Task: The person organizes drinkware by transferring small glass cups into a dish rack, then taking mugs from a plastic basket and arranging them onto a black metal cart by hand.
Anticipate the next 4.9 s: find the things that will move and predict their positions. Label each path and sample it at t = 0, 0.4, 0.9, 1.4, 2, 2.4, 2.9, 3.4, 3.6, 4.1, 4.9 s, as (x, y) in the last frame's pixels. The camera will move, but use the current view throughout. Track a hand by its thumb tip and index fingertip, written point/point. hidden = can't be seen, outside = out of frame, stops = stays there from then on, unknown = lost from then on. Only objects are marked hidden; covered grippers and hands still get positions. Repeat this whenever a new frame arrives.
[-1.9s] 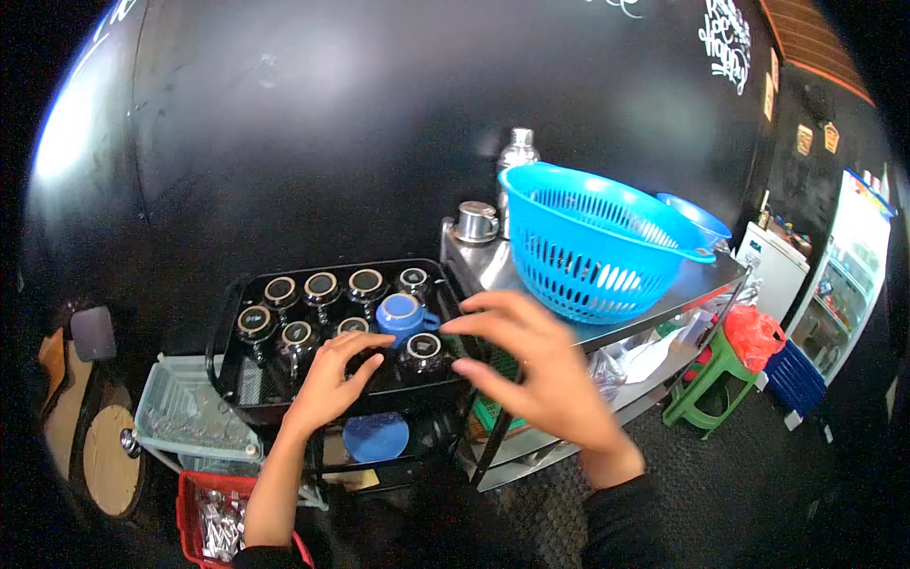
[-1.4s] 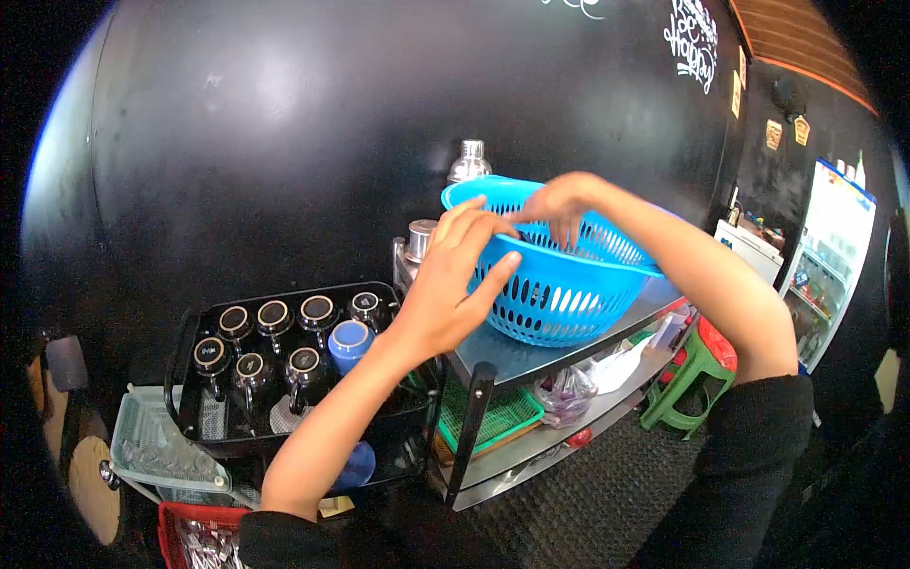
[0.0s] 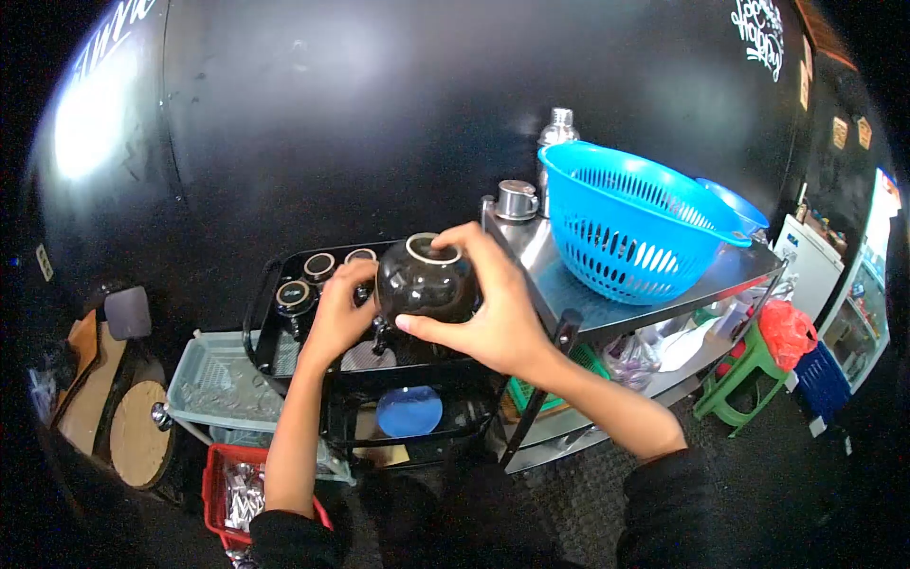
black ceramic mug: (425, 282) (390, 324) (388, 334) (390, 338) stops
black ceramic mug: hidden hidden hidden hidden hidden hidden hidden (636, 131) (646, 96) (411, 276) (327, 327)
left hand: (379, 292)/(385, 274) (372, 335)/(374, 306) (356, 316)/(367, 299) (374, 326)/(370, 319) (544, 323)/(540, 245) (588, 318)/(588, 253) (588, 321)/(590, 256) (586, 322)/(588, 257) (588, 321)/(588, 258) (392, 330)/(396, 292) (312, 316)/(328, 292)
right hand: (409, 325)/(440, 249) (377, 355)/(386, 302) (379, 360)/(377, 319) (380, 369)/(379, 319) (613, 117)/(613, 112) (595, 237)/(576, 217) (614, 239)/(582, 214) (650, 174)/(617, 87) (641, 145)/(647, 51) (404, 333)/(428, 226) (326, 349)/(311, 287)

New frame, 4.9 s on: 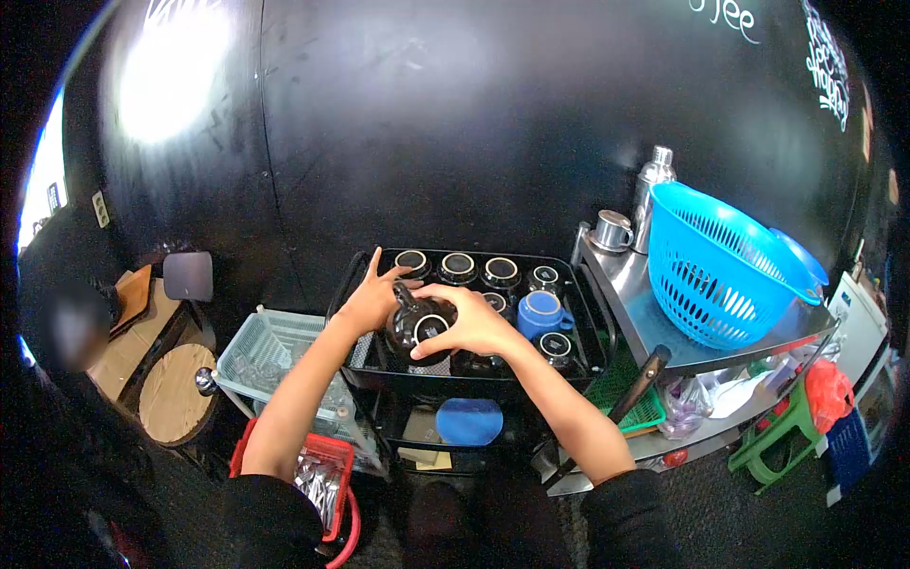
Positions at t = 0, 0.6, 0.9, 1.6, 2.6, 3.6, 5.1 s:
black ceramic mug: (421, 329) (424, 347) (425, 352) stops
black ceramic mug: hidden hidden hidden hidden hidden (700, 133) (374, 306)
left hand: (396, 314)/(417, 293) (401, 307)/(403, 284) (403, 307)/(402, 286) (401, 305)/(403, 286) (548, 344)/(547, 310) (480, 313)/(476, 299) (366, 291)/(373, 296)
right hand: (418, 351)/(412, 287) (429, 364)/(400, 320) (432, 373)/(403, 336) (432, 361)/(415, 331) (705, 235)/(687, 206) (709, 167)/(683, 98) (376, 337)/(364, 283)

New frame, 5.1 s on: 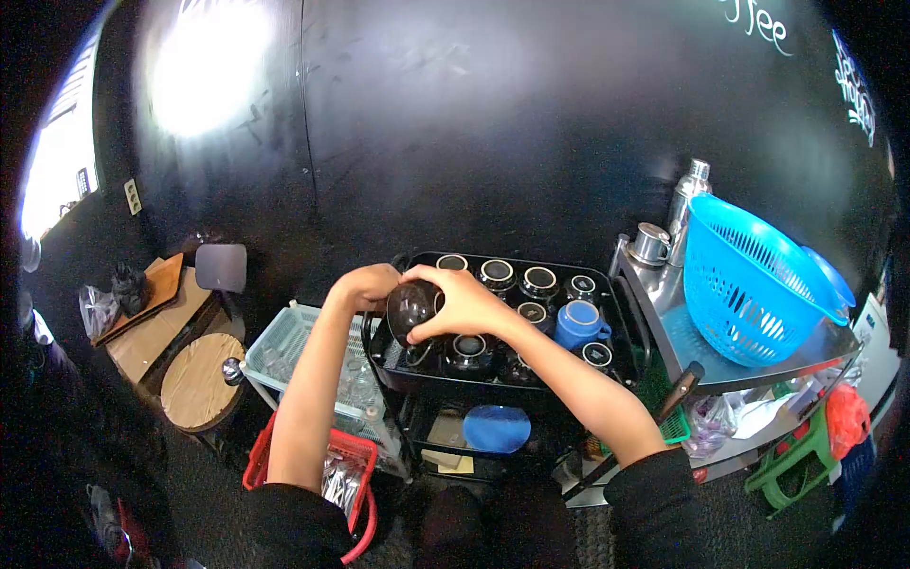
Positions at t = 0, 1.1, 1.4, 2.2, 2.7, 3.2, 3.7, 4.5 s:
black ceramic mug: (414, 309) (405, 329) (405, 330) (399, 332) (397, 344) (398, 345) (407, 340) (407, 340)
left hand: (405, 293)/(412, 298) (392, 311)/(397, 294) (393, 312)/(394, 303) (425, 271)/(425, 256) (433, 305)/(422, 280) (417, 307)/(436, 279) (442, 280)/(443, 267) (739, 322)/(744, 256)
right hand: (414, 339)/(405, 285) (400, 356)/(401, 310) (401, 356)/(404, 314) (398, 360)/(393, 312) (403, 370)/(396, 318) (402, 369)/(396, 323) (422, 357)/(409, 321) (757, 268)/(740, 255)

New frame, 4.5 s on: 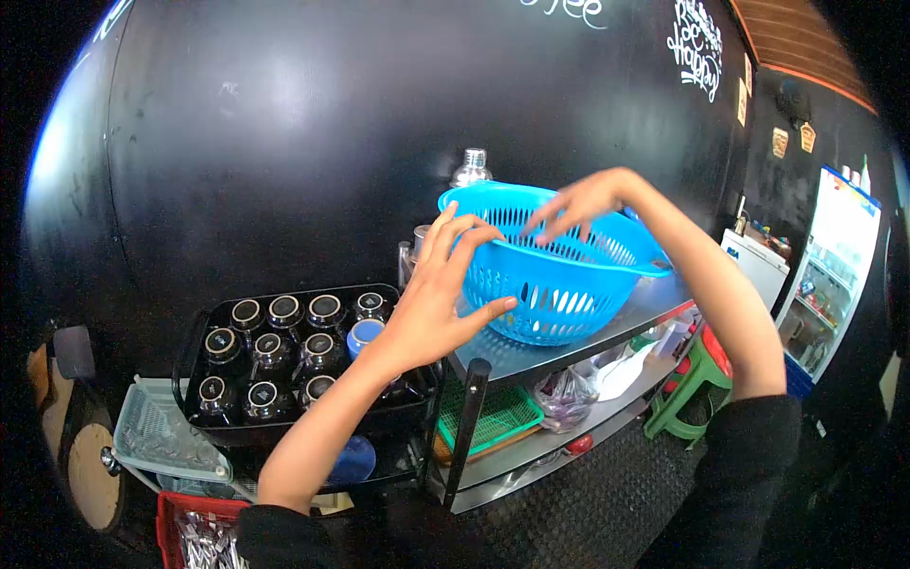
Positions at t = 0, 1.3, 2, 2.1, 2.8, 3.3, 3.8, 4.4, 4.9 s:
black ceramic mug: hidden (198, 320) (127, 373) (124, 367) (155, 414) (160, 426) (157, 420) stops
left hand: (511, 306)/(497, 236) (167, 272)/(210, 276) (147, 401)/(127, 359) (139, 385)/(116, 357) (166, 419)/(137, 403) (164, 415)/(144, 394) (358, 344)/(312, 216) (513, 265)/(495, 249) (523, 267)/(509, 235)
right hand: (539, 243)/(524, 233) (191, 321)/(177, 285) (131, 391)/(135, 327) (143, 393)/(136, 339) (225, 455)/(204, 418) (227, 454)/(210, 418) (583, 210)/(564, 203) (571, 278)/(556, 279) (581, 127)/(573, 139)

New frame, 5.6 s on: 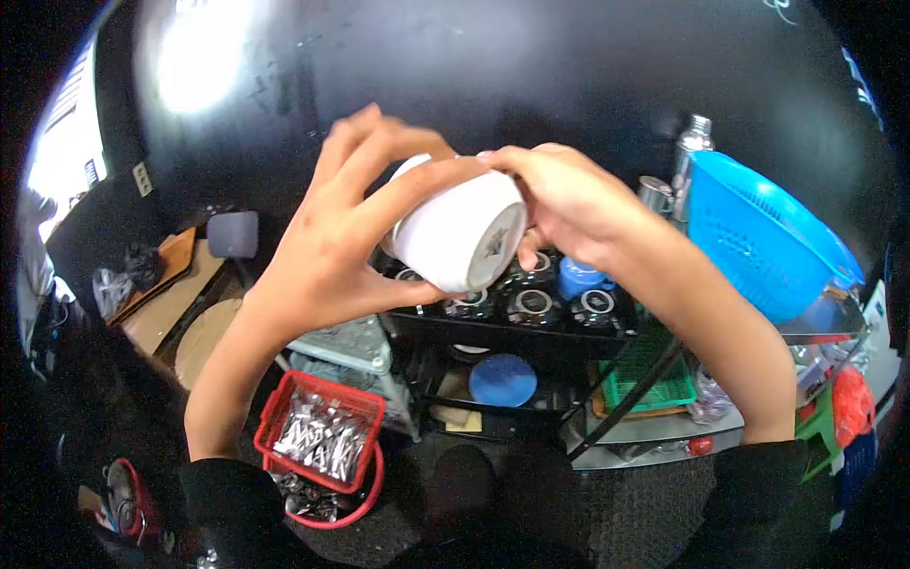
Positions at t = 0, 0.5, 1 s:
white ceramic mug: (458, 228) (295, 239) (294, 278)
left hand: (427, 280)/(470, 163) (311, 264)/(284, 217) (308, 278)/(281, 277)
right hand: (486, 153)/(470, 196) (350, 239)/(365, 242) (403, 323)/(408, 305)

